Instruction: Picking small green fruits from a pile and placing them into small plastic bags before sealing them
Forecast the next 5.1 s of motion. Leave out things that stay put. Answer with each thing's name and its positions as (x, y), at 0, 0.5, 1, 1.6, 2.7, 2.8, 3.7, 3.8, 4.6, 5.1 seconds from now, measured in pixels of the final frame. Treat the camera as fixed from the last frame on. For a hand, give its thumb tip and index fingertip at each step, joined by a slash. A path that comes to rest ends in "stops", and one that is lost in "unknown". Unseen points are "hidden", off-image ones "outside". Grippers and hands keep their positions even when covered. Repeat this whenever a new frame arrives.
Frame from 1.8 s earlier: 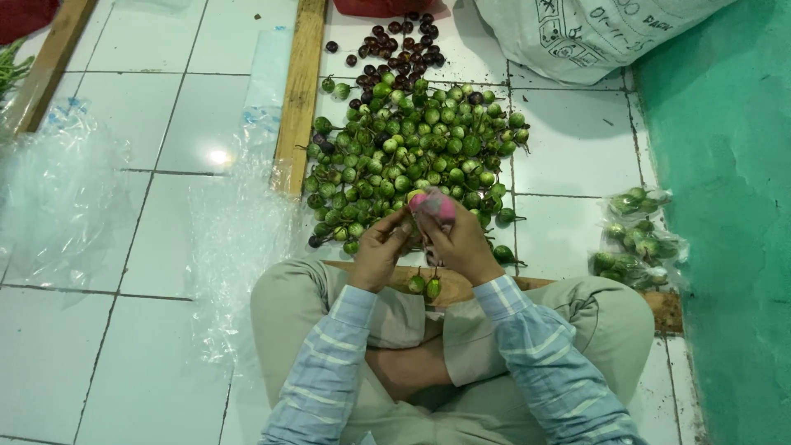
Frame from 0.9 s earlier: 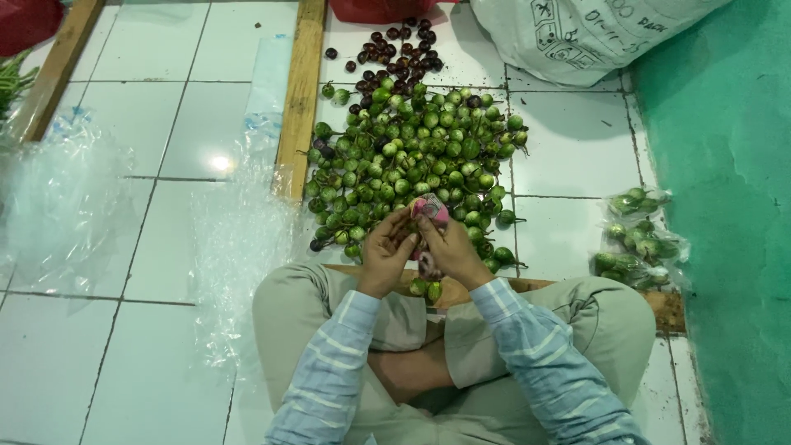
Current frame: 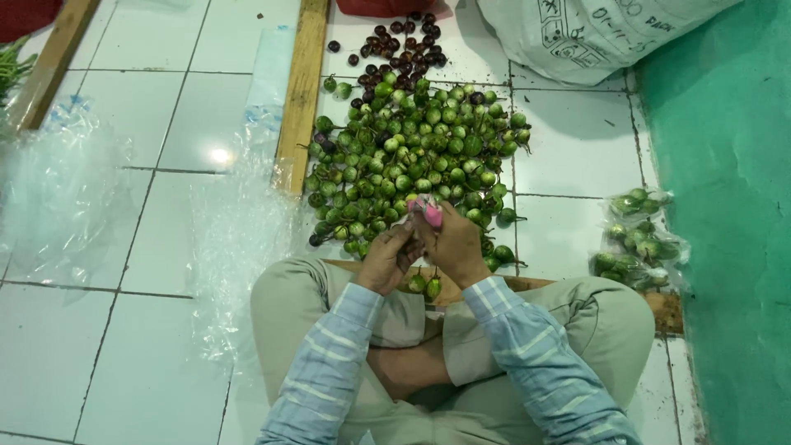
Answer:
pink patterned cloth: (426, 214) (478, 187) (480, 182) (445, 205) (450, 200) stops
small green eggplant: (407, 234) (396, 253) (402, 279) stops
small clear plastic bag: hidden hidden hidden hidden hidden hidden (341, 197) (370, 205) (422, 208) (404, 233)
left hand: (412, 224)/(415, 235) (406, 262)/(395, 256) (399, 277)/(390, 281) (400, 269)/(388, 284) (246, 274)/(236, 265) (235, 271)/(235, 266) (348, 212)/(343, 207) (356, 211)/(361, 210) (416, 227)/(421, 228) (393, 224)/(400, 227)
right hand: (413, 216)/(425, 220) (486, 177)/(477, 200) (470, 176)/(470, 191) (440, 224)/(452, 206) (275, 256)/(279, 252) (277, 253)/(280, 251) (362, 217)/(375, 226) (374, 231)/(392, 234) (451, 206)/(447, 203) (420, 213)/(410, 223)

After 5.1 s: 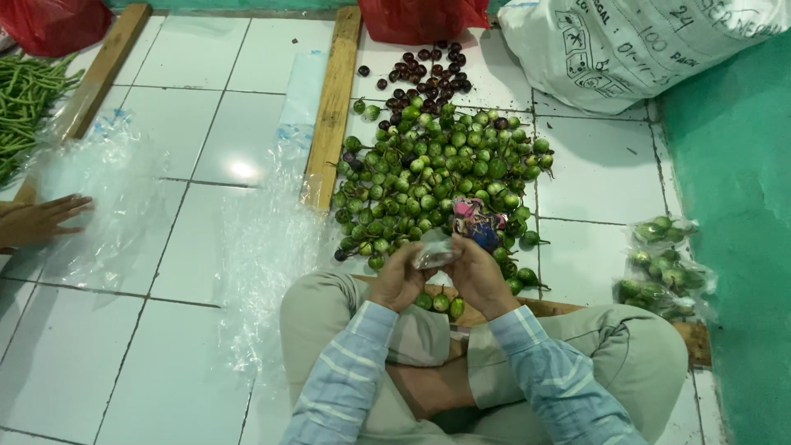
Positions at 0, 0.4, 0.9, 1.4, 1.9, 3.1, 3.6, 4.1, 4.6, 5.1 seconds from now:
small green eggplant: (424, 300) (424, 300) (424, 300) (424, 300) (424, 300) (424, 300) (424, 300) (424, 300) (429, 289) (467, 245)
small green eggplant: (441, 303) (441, 303) (441, 303) (441, 303) (441, 303) (438, 297) (454, 247) hidden hidden hidden
small green eggplant: (456, 308) (456, 308) (456, 308) (456, 304) (448, 259) hidden hidden hidden hidden hidden
small clear plastic bag: (435, 251) (437, 250) (427, 238) (423, 237) (438, 243) (431, 249) (438, 255) (436, 258) (427, 262) (427, 261)
left hand: (423, 241)/(429, 245) (420, 254)/(425, 237) (411, 236)/(414, 237) (409, 240)/(412, 237) (426, 246)/(432, 244) (410, 242)/(417, 240) (420, 243)/(425, 245) (428, 251)/(432, 249) (415, 248)/(423, 242) (413, 247)/(416, 246)
right hand: (452, 232)/(443, 242) (451, 250)/(453, 236) (453, 281)/(470, 285) (457, 290)/(466, 296) (463, 243)/(459, 242) (435, 297)/(442, 295) (448, 257)/(451, 236) (443, 252)/(436, 247) (408, 293)/(423, 297) (463, 252)/(468, 234)

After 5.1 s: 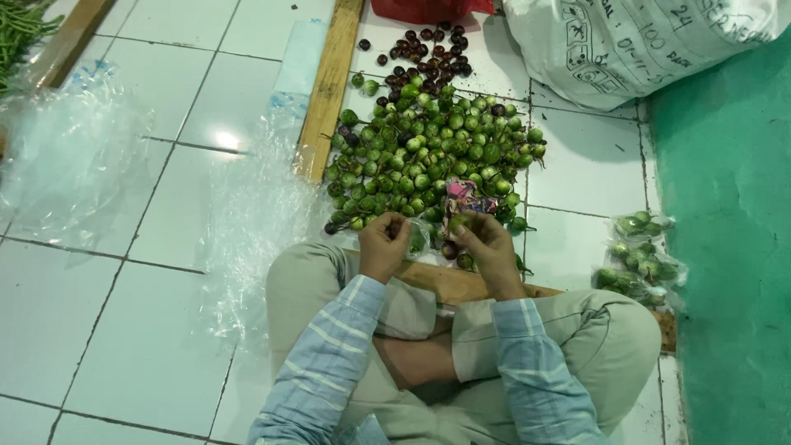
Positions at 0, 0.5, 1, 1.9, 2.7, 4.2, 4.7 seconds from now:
small green eggplant: (459, 224) (421, 230) (423, 230) hidden hidden hidden hidden
small clear plastic bag: (418, 237) (417, 239) (422, 236) (426, 239) (431, 247) (452, 246) (437, 220)
left hand: (405, 222)/(408, 222) (407, 222)/(409, 226) (408, 224)/(410, 227) (416, 239)/(417, 230) (415, 236)/(428, 220) (440, 221)/(454, 214) (424, 191)/(435, 179)
right hand: (455, 229)/(461, 212) (419, 241)/(424, 223) (423, 246)/(431, 220) (439, 237)/(434, 232) (445, 238)/(441, 229) (458, 255)/(458, 225) (453, 210)/(456, 215)

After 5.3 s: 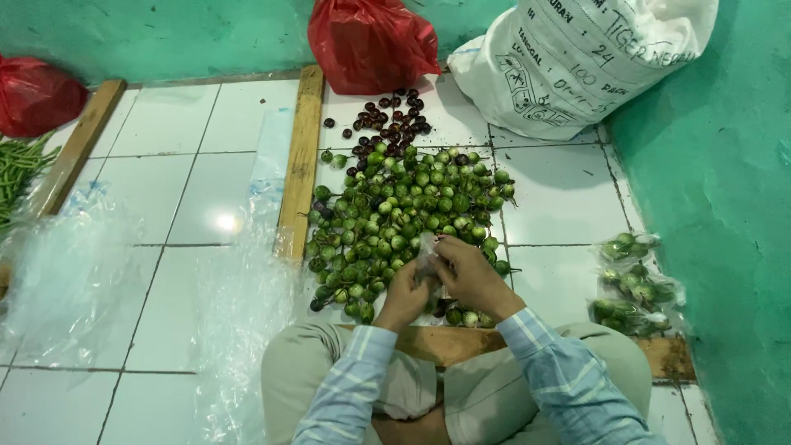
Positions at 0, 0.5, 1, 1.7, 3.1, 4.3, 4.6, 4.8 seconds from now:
small clear plastic bag: (428, 265) (427, 274) (433, 293) (429, 277) (419, 316) (431, 286) stops
left hand: (431, 280)/(439, 276) (423, 277)/(441, 268) (435, 298)/(450, 293) (427, 280)/(434, 297) (428, 312)/(432, 322) (425, 283)/(434, 277) (419, 280)/(425, 269) (417, 279)/(420, 272)
right hand: (432, 262)/(439, 268) (485, 216)/(489, 230) (455, 272)/(450, 249) (465, 235)/(465, 244) (444, 290)/(454, 311) (430, 279)/(429, 271) (425, 288)/(421, 264) (423, 294)/(426, 248)

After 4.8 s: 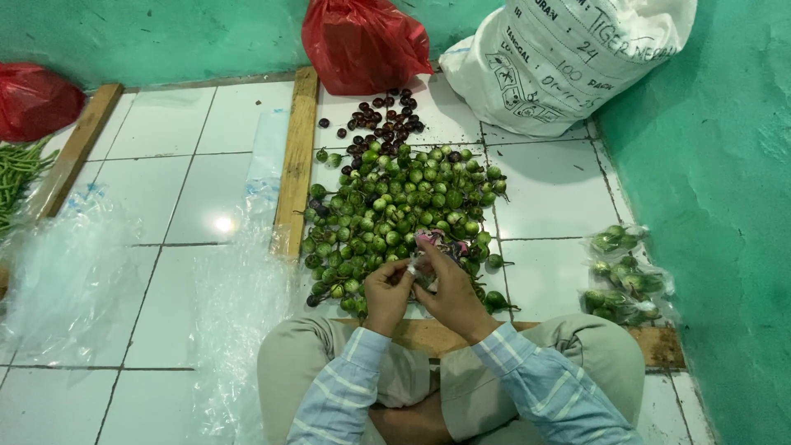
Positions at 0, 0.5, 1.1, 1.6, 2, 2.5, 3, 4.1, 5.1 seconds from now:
small clear plastic bag: (420, 272) (416, 267) (410, 281) (414, 279) (416, 266) (464, 236) (587, 246) (609, 262) (609, 262)
left hand: (410, 270)/(413, 263) (411, 265)/(415, 253) (415, 269)/(415, 274) (416, 262)/(417, 269) (413, 258)/(414, 254) (462, 256)/(458, 233) (590, 242)/(593, 223) (552, 271)/(558, 258) (410, 264)/(409, 255)
right hand: (415, 282)/(418, 237) (422, 268)/(422, 233) (421, 273)/(416, 270) (420, 273)/(419, 268) (420, 286)/(418, 258) (473, 259)/(485, 233) (599, 252)/(614, 252) (582, 272)/(607, 259) (443, 294)/(446, 244)

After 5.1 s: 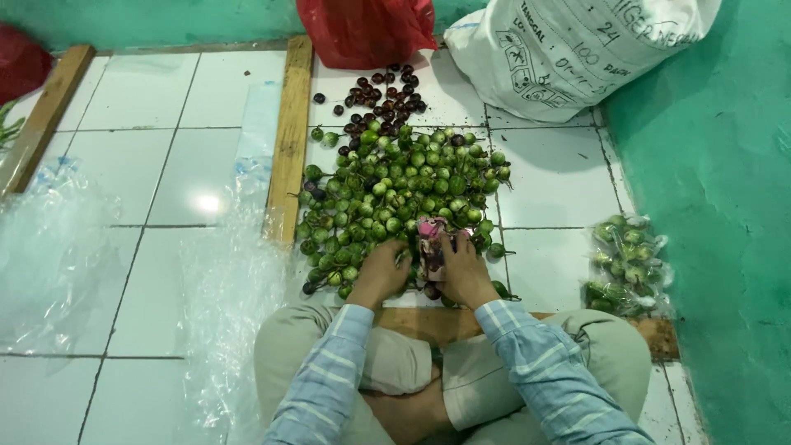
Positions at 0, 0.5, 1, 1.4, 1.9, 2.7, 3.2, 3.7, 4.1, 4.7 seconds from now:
pink patterned cloth: (435, 247) (451, 250) (451, 244) (445, 237) (439, 231) (447, 219) (445, 228) (424, 242) (437, 234) (426, 241)
small green eggplant: hidden hidden hidden (397, 195) (368, 238) (419, 231) (427, 245) (422, 240) (419, 237) (406, 245)
left hand: (409, 257)/(407, 246) (456, 188)/(447, 176) (463, 171)/(461, 169) (403, 196)/(405, 197) (373, 234)/(377, 233) (399, 234)/(401, 242) (421, 238)/(421, 249) (413, 240)/(420, 236) (403, 232)/(408, 232) (391, 236)/(399, 228)
right hand: (441, 287)/(445, 235) (466, 247)/(473, 214) (451, 250)/(461, 231) (433, 275)/(434, 226) (442, 235)/(444, 211) (450, 213)/(434, 201) (451, 218)/(450, 242) (427, 243)/(433, 244) (442, 231)/(432, 228) (428, 250)/(423, 252)

